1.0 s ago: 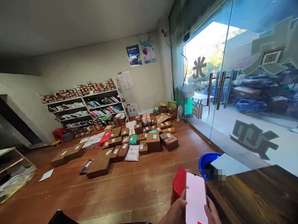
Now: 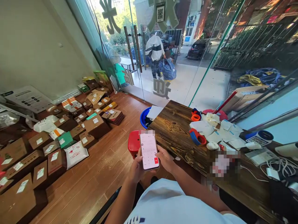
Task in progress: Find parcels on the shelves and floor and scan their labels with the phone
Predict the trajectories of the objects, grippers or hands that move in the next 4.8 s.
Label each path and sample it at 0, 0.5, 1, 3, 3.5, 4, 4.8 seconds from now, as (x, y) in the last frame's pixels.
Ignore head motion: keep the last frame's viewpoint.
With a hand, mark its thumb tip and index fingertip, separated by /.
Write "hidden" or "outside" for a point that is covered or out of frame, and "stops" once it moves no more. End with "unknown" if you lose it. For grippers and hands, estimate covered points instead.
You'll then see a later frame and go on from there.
smartphone with scanning app: (149, 151) (150, 150) (150, 150) hidden hidden hidden (1, 162)
second smartphone with pinkish screen: (220, 165) (220, 165) (220, 165) (222, 154) (221, 158) (221, 158) hidden
right hand: (155, 154)/(149, 148) (151, 153)/(150, 147) (154, 152)/(149, 147) (217, 147)/(225, 148) (211, 139)/(218, 137) (165, 116)/(166, 119) (0, 158)/(3, 159)

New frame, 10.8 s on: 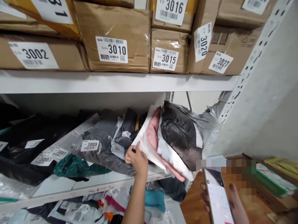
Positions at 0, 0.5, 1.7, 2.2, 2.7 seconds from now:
smartphone with scanning app: (218, 198) (227, 200) (197, 187) (175, 160) (159, 140)
pink plastic mailer: (153, 134) (153, 134) (153, 134) (158, 123) (162, 115)
right hand: (220, 186)/(205, 182) (228, 191)/(212, 185) (191, 170)/(182, 178) unknown

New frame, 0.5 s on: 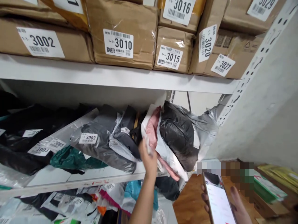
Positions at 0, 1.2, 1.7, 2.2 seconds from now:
smartphone with scanning app: (219, 198) (191, 184) (172, 158) (158, 137)
pink plastic mailer: (153, 129) (153, 129) (158, 120) (162, 113)
right hand: (221, 190)/(206, 184) (187, 168)/(177, 175) unknown

